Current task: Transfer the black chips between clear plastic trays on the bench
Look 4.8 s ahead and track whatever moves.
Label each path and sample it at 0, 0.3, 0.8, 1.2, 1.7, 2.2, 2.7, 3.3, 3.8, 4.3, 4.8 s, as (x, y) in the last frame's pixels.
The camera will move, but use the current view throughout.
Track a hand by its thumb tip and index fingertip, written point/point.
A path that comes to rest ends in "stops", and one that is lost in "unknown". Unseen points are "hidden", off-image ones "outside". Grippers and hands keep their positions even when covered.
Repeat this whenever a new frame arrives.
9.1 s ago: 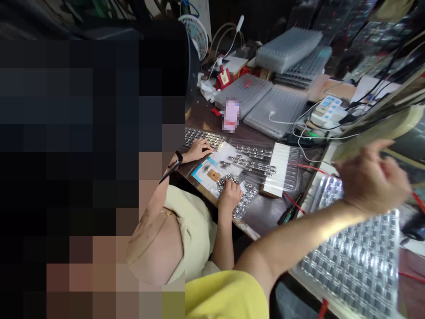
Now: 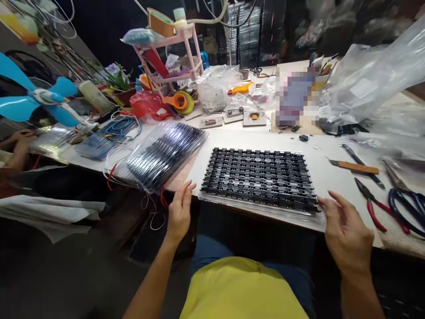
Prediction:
clear tray of black chips: (259, 178) (264, 195) (264, 191) (250, 177) (252, 172) (252, 171) (251, 171) (249, 169) (249, 169) (257, 168) (259, 167)
left hand: (188, 193)/(191, 183) (196, 190)/(201, 184) (195, 187)/(200, 184) (192, 172)/(202, 168) (200, 172)/(205, 162) (199, 172)/(204, 161) (199, 174)/(203, 163) (197, 173)/(203, 162) (200, 173)/(205, 166) (203, 175)/(211, 169) (202, 172)/(215, 174)
right hand: (325, 204)/(328, 191) (349, 250)/(349, 236) (345, 219)/(336, 208) (326, 189)/(309, 185) (328, 187)/(314, 176) (322, 189)/(317, 179) (324, 187)/(315, 175) (325, 187)/(318, 174) (323, 185)/(314, 175) (328, 186)/(318, 174) (328, 187)/(317, 179)

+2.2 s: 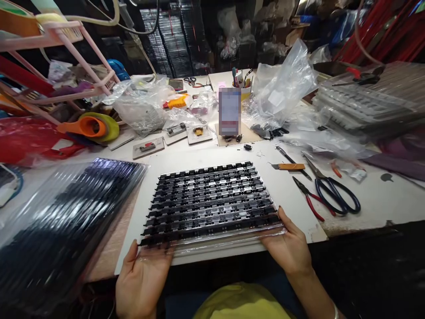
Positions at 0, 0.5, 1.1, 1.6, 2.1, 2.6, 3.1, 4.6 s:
clear tray of black chips: (210, 205) (208, 204) (206, 204) (206, 202) (214, 197) (216, 196) (211, 197) (219, 196)
left hand: (136, 242)/(141, 220) (137, 245)/(143, 221) (134, 245)/(142, 219) (141, 238)/(148, 220) (146, 239)/(154, 229) (142, 238)/(160, 237) (138, 240)/(154, 226) (139, 240)/(151, 245)
right hand: (276, 207)/(270, 197) (278, 205)/(267, 192) (279, 208)/(270, 194) (276, 205)/(267, 196) (280, 204)/(269, 191) (280, 203)/(270, 199) (281, 211)/(261, 211) (292, 215)/(265, 218)

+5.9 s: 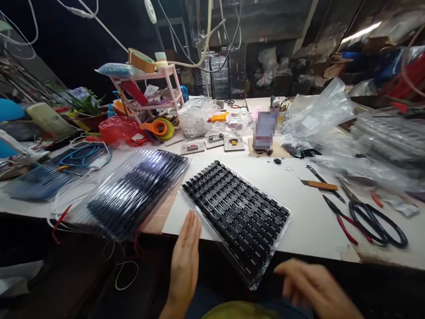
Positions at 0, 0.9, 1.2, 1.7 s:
clear tray of black chips: (236, 215) (248, 213) (243, 212) (243, 208)
left hand: (193, 228)/(191, 213) (240, 188)/(240, 170) (183, 204)/(183, 193) (187, 202)/(186, 193)
right hand: (292, 249)/(281, 256) (246, 314)/(226, 279) (336, 245)/(324, 232) (292, 206)/(289, 196)

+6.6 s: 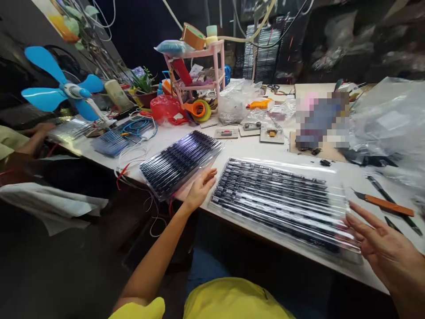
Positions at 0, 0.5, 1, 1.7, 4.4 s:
clear ribbed plastic tray: (279, 200) (272, 192) (271, 193) (276, 195) (272, 197)
left hand: (216, 178)/(216, 169) (228, 178)/(227, 167) (234, 183)/(230, 169) (234, 193)/(230, 171) (289, 221)/(283, 186)
right hand: (344, 216)/(343, 203) (332, 204)/(329, 189) (313, 201)/(307, 186) (336, 218)/(329, 202) (334, 257)/(311, 228)

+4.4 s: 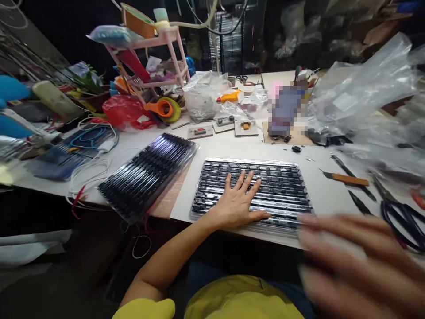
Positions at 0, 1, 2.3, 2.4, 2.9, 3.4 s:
clear tray of black chips: (251, 193) (257, 233) (247, 199) (247, 197) (251, 199) (253, 199)
clear ribbed plastic tray: (251, 195) (258, 235) (247, 201) (247, 199) (251, 201) (253, 201)
left hand: (270, 217)/(260, 180) (183, 228)/(201, 209) (203, 187)/(204, 176) (213, 184)/(212, 178) (228, 165)/(233, 164) (197, 192)/(200, 180)
right hand: (312, 259)/(286, 240) (343, 262)/(321, 233) (304, 195)/(290, 177) (287, 190)/(267, 174) (242, 179)/(248, 165) (312, 204)/(311, 191)

